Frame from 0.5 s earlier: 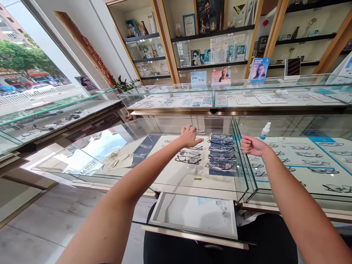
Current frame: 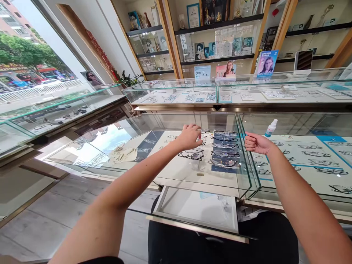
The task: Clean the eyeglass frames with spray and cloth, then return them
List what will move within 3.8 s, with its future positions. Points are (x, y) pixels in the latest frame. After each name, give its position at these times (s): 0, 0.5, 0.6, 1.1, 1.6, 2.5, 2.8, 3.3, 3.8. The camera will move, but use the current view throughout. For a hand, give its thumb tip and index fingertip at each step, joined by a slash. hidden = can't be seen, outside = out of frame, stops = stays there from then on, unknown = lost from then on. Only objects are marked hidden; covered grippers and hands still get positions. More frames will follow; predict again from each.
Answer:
white spray bottle with blue label: (271, 128) (271, 128) (271, 128) (271, 128) (271, 128) (273, 128) (273, 129) (271, 129) (248, 130)
beige cleaning cloth: (124, 154) (124, 154) (124, 154) (124, 154) (124, 154) (121, 155) (136, 153) (160, 139) (166, 141)
white display case drawer: (197, 209) (197, 209) (198, 212) (200, 201) (200, 193) stops
left hand: (203, 142)/(200, 141) (173, 235)/(160, 214) (178, 238)/(163, 221) (189, 202)/(177, 195) (193, 189)/(180, 186) (132, 155)/(124, 150) (146, 153)/(138, 148) (175, 141)/(168, 135) (231, 129)/(230, 129)
right hand: (245, 133)/(255, 140) (245, 133)/(255, 141) (244, 134)/(255, 141) (245, 133)/(256, 141) (259, 125)/(268, 134) (264, 129)/(268, 128) (266, 132)/(270, 128) (258, 128)/(265, 129) (247, 125)/(245, 126)

